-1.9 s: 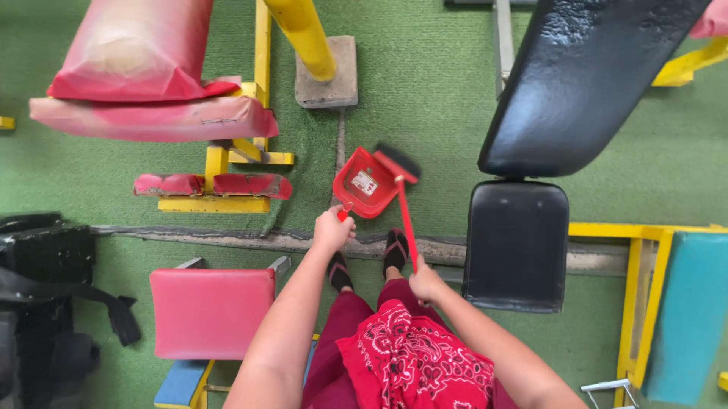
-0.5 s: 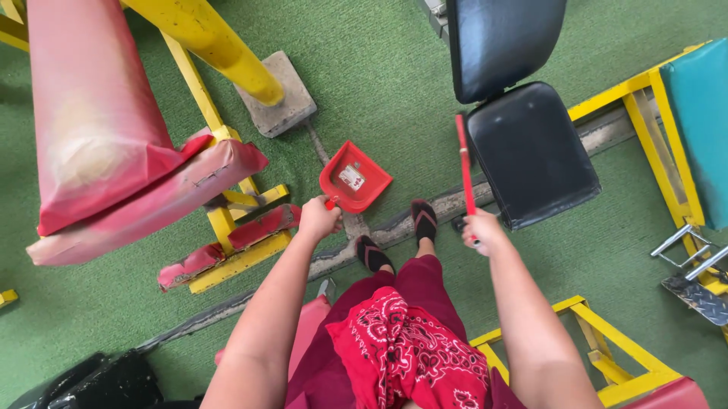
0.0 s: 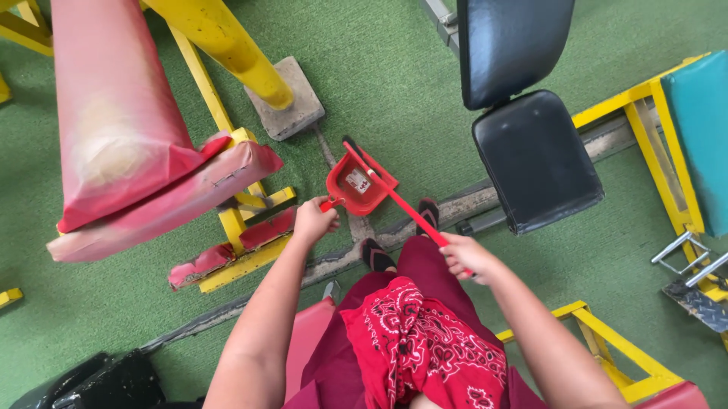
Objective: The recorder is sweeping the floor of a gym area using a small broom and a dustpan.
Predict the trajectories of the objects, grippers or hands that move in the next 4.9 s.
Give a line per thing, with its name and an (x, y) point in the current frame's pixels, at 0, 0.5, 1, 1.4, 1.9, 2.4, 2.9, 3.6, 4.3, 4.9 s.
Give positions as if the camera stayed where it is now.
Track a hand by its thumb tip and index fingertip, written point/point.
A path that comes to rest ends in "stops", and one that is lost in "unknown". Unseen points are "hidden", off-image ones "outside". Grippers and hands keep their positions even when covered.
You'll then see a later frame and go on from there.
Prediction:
red dustpan: (359, 183) (363, 125) (371, 89) (365, 70) (357, 64) (351, 64) (340, 76) (349, 42) (353, 31) (350, 39)
small red broom with black bristles: (404, 204) (468, 108) (405, 114) (446, 15) (400, 76) (413, 52) (388, 64) outside outside outside
left hand: (332, 212)/(330, 197) (337, 164)/(333, 149) (362, 109)/(350, 103) (343, 103)/(339, 95) (345, 94)/(337, 91) (346, 93)/(335, 88) (341, 121)/(343, 132) (360, 78)/(368, 88) (359, 55)/(367, 68) (361, 87)/(369, 98)
right hand: (444, 252)/(435, 235) (476, 146)/(473, 144) (430, 155)/(419, 148) (472, 61)/(459, 52) (449, 108)/(436, 101) (428, 95)/(423, 91) (432, 93)/(419, 88) (410, 17)/(402, 19) outside outside

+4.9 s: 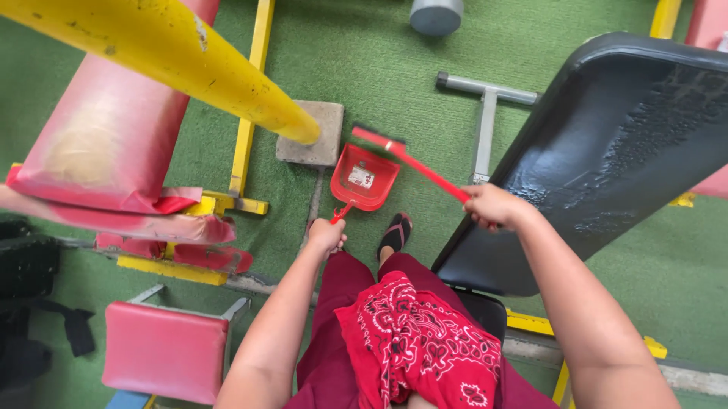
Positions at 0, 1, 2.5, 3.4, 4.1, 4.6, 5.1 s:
red dustpan: (363, 177) (352, 198) (356, 194) (384, 117) outside outside outside
small red broom with black bristles: (425, 170) (409, 158) (436, 196) (412, 133) (462, 1) outside outside
left hand: (343, 222)/(341, 236) (352, 225)/(354, 236) (346, 221)/(346, 226) (333, 153)/(335, 162) (345, 15)/(337, 30) outside outside
right hand: (465, 212)/(452, 195) (429, 206)/(423, 188) (442, 239)/(441, 237) (433, 184)/(428, 170) (485, 51)/(486, 62) outside outside

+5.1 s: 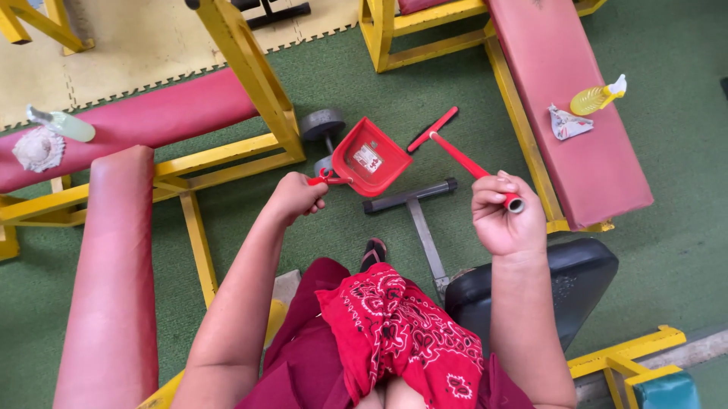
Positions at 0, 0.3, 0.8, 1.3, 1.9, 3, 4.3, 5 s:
red dustpan: (370, 158) (378, 131) (376, 75) (373, 50) (397, 44) (397, 32) (389, 32) (388, 29)
small red broom with black bristles: (464, 161) (476, 142) (462, 104) (444, 116) (453, 80) (492, 63) (448, 64) (451, 62)
left hand: (324, 188)/(320, 201) (329, 155)/(325, 165) (328, 85)/(319, 95) (336, 59)/(326, 67) (354, 56)/(345, 65) (374, 49)/(367, 57) (373, 50)/(369, 58) (376, 48)/(373, 56)
right hand: (506, 173)/(514, 184) (521, 164)/(525, 171) (498, 128)/(490, 124) (452, 152)/(445, 153) (442, 117)/(444, 116) (494, 98)/(492, 94) (472, 104)/(471, 99) (480, 96)/(475, 95)

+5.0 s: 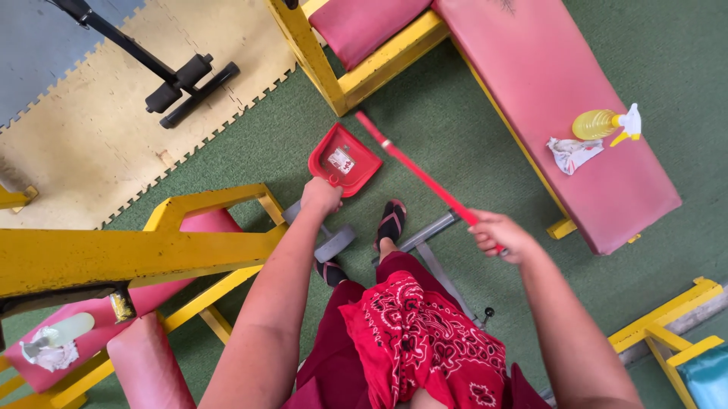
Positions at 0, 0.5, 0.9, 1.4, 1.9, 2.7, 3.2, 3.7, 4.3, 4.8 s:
red dustpan: (344, 161) (345, 161) (347, 167) (352, 197) (355, 184) (353, 148) (349, 145) (349, 148) (341, 168) (341, 215)
small red broom with black bristles: (427, 180) (391, 187) (444, 212) (404, 234) (457, 205) (448, 162) (389, 184) (465, 124) (399, 216) (419, 277)
left hand: (338, 189)/(338, 201) (338, 192)/(336, 205) (323, 204)/(318, 217) (329, 221)/(325, 231) (317, 202)/(310, 214) (333, 175)/(331, 190) (334, 171)/(336, 184) (334, 173)/(334, 187) (332, 197)/(331, 206) (310, 247)/(309, 246)
right hand: (473, 231)/(465, 209) (401, 242)/(401, 218) (480, 268)/(473, 246) (385, 284)/(388, 262) (474, 258)/(469, 241) (491, 214)/(485, 191) (413, 236)/(406, 209) (472, 171)/(465, 156) (438, 266)/(430, 244) (414, 336)/(418, 328)

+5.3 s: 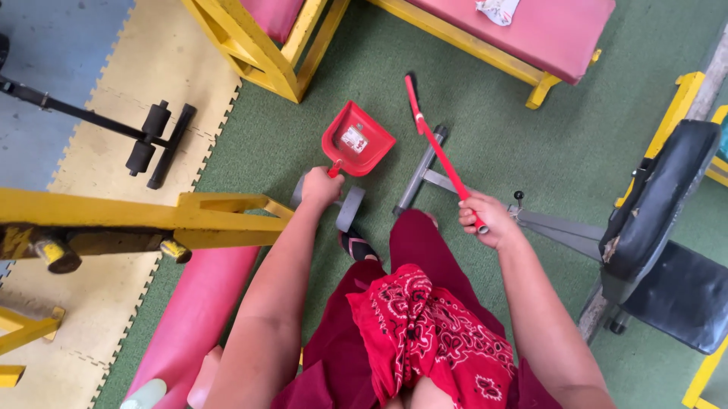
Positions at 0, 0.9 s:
red dustpan: (356, 140) (370, 135)
small red broom with black bristles: (441, 156) (396, 187)
left hand: (339, 178)/(336, 180) (367, 160)/(355, 159)
right hand: (462, 204)/(465, 199) (424, 227)/(417, 224)

